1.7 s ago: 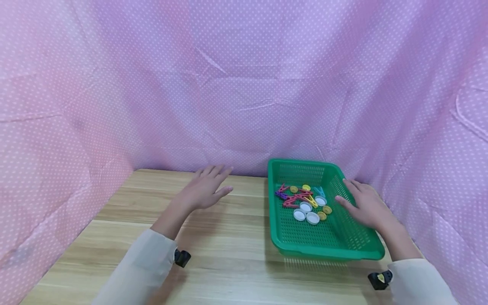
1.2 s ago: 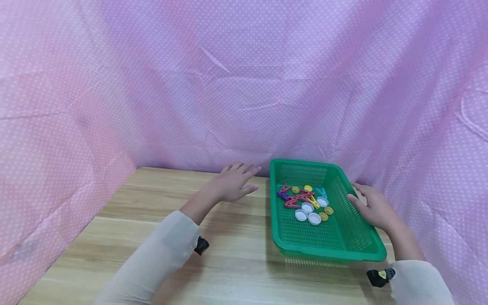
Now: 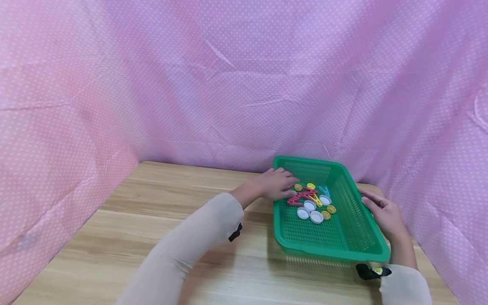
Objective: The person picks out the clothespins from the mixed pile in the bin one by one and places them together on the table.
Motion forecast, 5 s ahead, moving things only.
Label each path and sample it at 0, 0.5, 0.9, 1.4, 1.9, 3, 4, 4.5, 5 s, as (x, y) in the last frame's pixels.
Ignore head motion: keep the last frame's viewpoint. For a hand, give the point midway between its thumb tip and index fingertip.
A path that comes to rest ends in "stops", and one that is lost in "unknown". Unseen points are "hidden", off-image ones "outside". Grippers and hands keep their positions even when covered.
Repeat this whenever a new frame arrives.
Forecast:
red clothespin: (295, 197) (295, 197) (295, 197) (295, 197) (295, 197) (302, 202) (304, 201) (305, 200) (309, 191)
left hand: (297, 189) (304, 197) (302, 200) (297, 201) (293, 203) (301, 207) (302, 205) (304, 203) (308, 198)

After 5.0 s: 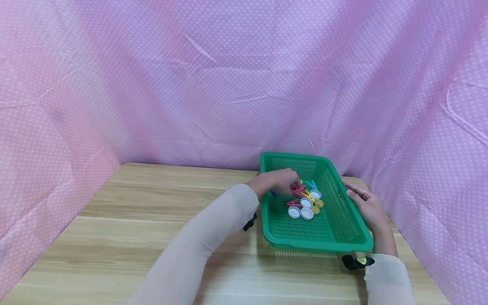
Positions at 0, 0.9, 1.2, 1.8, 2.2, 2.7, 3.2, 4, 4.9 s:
red clothespin: (297, 187) (273, 172) (254, 170) (213, 178) (190, 180) (169, 183) (162, 188) stops
left hand: (295, 193) (271, 175) (251, 174) (208, 180) (185, 184) (166, 187) (160, 192) (165, 179) (221, 161)

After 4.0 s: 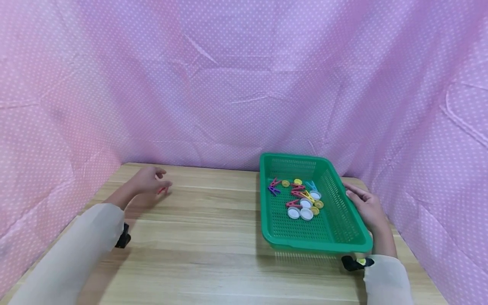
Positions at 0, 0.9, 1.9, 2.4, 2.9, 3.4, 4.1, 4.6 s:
left hand: (165, 179) (221, 162) (265, 165) (281, 173) (291, 182) (299, 193) (303, 198) (303, 202)

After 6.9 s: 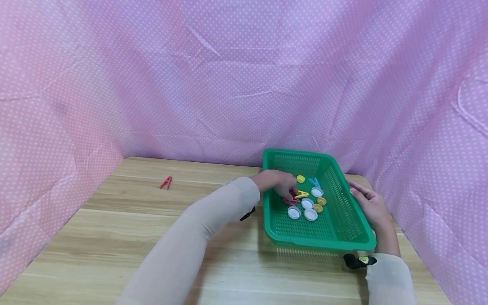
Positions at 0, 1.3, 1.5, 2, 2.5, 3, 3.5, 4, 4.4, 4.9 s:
yellow clothespin: (301, 195) (305, 195) (305, 196) (306, 199) (306, 200) (306, 200) (306, 198) (311, 191) stops
left hand: (293, 201) (304, 199) (304, 200) (305, 202) (305, 204) (303, 203) (302, 199) (309, 194) (314, 193) (308, 194)

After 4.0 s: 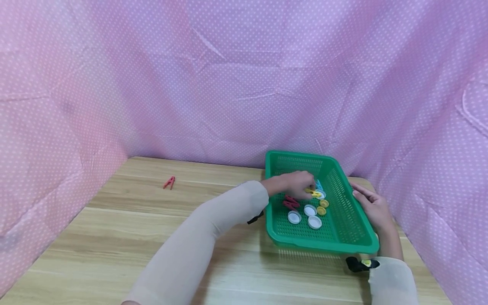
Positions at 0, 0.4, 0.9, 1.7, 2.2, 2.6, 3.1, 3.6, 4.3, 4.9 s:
yellow clothespin: (314, 193) (318, 192) (316, 194) (282, 189) (246, 182) (215, 179) (195, 176) (187, 182) stops
left hand: (312, 197) (316, 196) (311, 196) (279, 191) (241, 186) (211, 183) (190, 180) (183, 185) (183, 191) (182, 189)

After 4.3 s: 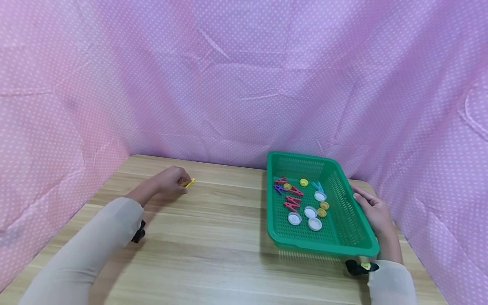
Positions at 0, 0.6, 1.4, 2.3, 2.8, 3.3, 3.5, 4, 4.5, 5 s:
left hand: (185, 189) (183, 187) (181, 185) (204, 165) (238, 163) (265, 168) (277, 170) (292, 183) (295, 194) (293, 205)

